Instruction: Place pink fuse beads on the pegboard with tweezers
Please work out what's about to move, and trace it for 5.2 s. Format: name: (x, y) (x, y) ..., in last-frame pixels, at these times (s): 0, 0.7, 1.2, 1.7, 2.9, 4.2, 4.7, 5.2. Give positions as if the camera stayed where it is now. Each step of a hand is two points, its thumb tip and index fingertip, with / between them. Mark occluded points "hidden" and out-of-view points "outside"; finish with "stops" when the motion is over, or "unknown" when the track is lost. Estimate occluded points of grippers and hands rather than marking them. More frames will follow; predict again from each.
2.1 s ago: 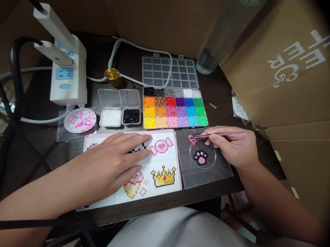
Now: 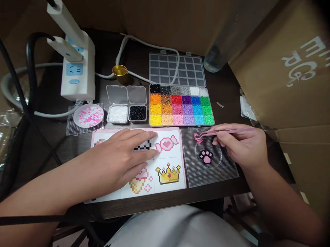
pink tweezers: (224, 132) (224, 132) (225, 132) (225, 132) (228, 129) (229, 127) (245, 104) (226, 109)
right hand: (214, 130)/(212, 140) (212, 129)/(212, 140) (213, 130)/(213, 142) (213, 130)/(210, 137) (216, 127)/(212, 129) (216, 124)/(213, 125) (231, 104)/(225, 109) (212, 106)/(208, 109)

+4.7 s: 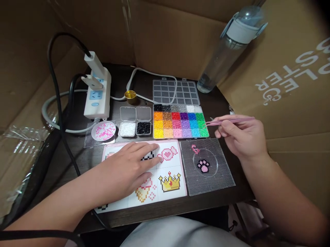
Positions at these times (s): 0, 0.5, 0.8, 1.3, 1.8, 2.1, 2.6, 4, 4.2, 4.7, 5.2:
pink tweezers: (229, 121) (217, 124) (214, 124) (200, 121) (195, 124) (195, 125) (194, 124) hidden (223, 144) (220, 146) (221, 146)
right hand: (218, 121)/(215, 124) (206, 121)/(203, 124) (202, 123)/(199, 125) (187, 121)/(187, 122) (183, 123)/(182, 124) stops

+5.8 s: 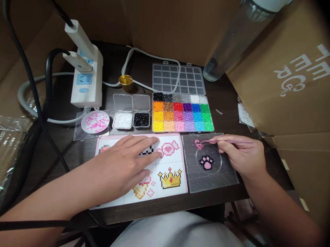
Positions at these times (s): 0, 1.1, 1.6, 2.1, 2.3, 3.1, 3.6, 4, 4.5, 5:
pink tweezers: (227, 142) (226, 142) (226, 142) (235, 119) (210, 114) (198, 114) (225, 116) (227, 140) (224, 140) (224, 141)
right hand: (215, 140)/(212, 146) (214, 140)/(209, 141) (215, 140)/(210, 140) (215, 120)/(213, 120) (194, 112)/(192, 113) (184, 115)/(183, 116) (209, 114)/(206, 116) (216, 137)/(212, 139) (213, 138)/(208, 139) (214, 139)/(208, 140)

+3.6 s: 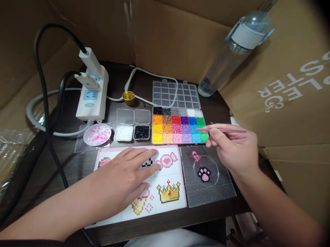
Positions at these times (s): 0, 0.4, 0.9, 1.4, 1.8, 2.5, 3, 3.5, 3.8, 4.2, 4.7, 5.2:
pink tweezers: (220, 130) (224, 152) (221, 152) (221, 153) (221, 153) (207, 139) (197, 128) (194, 128) (194, 128) (196, 128) (239, 144) (232, 147)
right hand: (205, 128)/(203, 130) (213, 149)/(210, 151) (211, 151)/(206, 151) stops

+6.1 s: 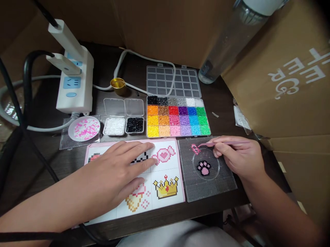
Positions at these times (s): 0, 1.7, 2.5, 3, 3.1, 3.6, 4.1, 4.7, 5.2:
pink tweezers: (223, 144) (241, 125) (201, 120) (198, 117) (198, 117) (197, 118) (240, 128) (223, 141) (221, 138)
left hand: (137, 173)/(157, 162) (138, 174)/(156, 163) (137, 174)/(156, 162) (136, 174)/(154, 163) (136, 174)/(155, 163) (139, 175)/(157, 163) (138, 170)/(154, 162) (143, 177)/(152, 164) (141, 170)/(153, 162)
right hand: (213, 141)/(209, 149) (222, 121)/(217, 123) (185, 119)/(184, 121) (184, 116)/(184, 120) (185, 117)/(184, 120) (183, 116)/(183, 120) (221, 125)/(217, 129) (211, 139)/(209, 149) (209, 136)/(206, 141)

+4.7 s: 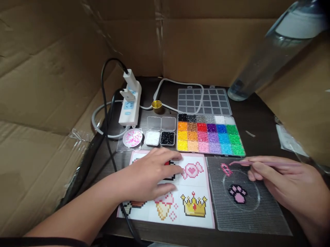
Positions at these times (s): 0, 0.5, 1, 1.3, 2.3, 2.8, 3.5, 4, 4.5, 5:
pink tweezers: (264, 163) (262, 159) (263, 159) (260, 159) (259, 159) (260, 160) stops
left hand: (173, 184)/(181, 173) (171, 177)/(182, 171) (175, 178)/(184, 166) (175, 178)/(180, 168) (176, 179)/(181, 165) (174, 179)/(182, 164) (173, 181)/(184, 163) (172, 180)/(183, 166) stops
right hand: (248, 158)/(245, 169) (245, 155)/(241, 159) (246, 155)/(242, 158) (243, 155)/(240, 158) (243, 156)/(241, 159) (242, 155)/(240, 161) (244, 156)/(240, 159) (242, 156)/(241, 163) (241, 156)/(241, 164) (241, 157)/(240, 161)

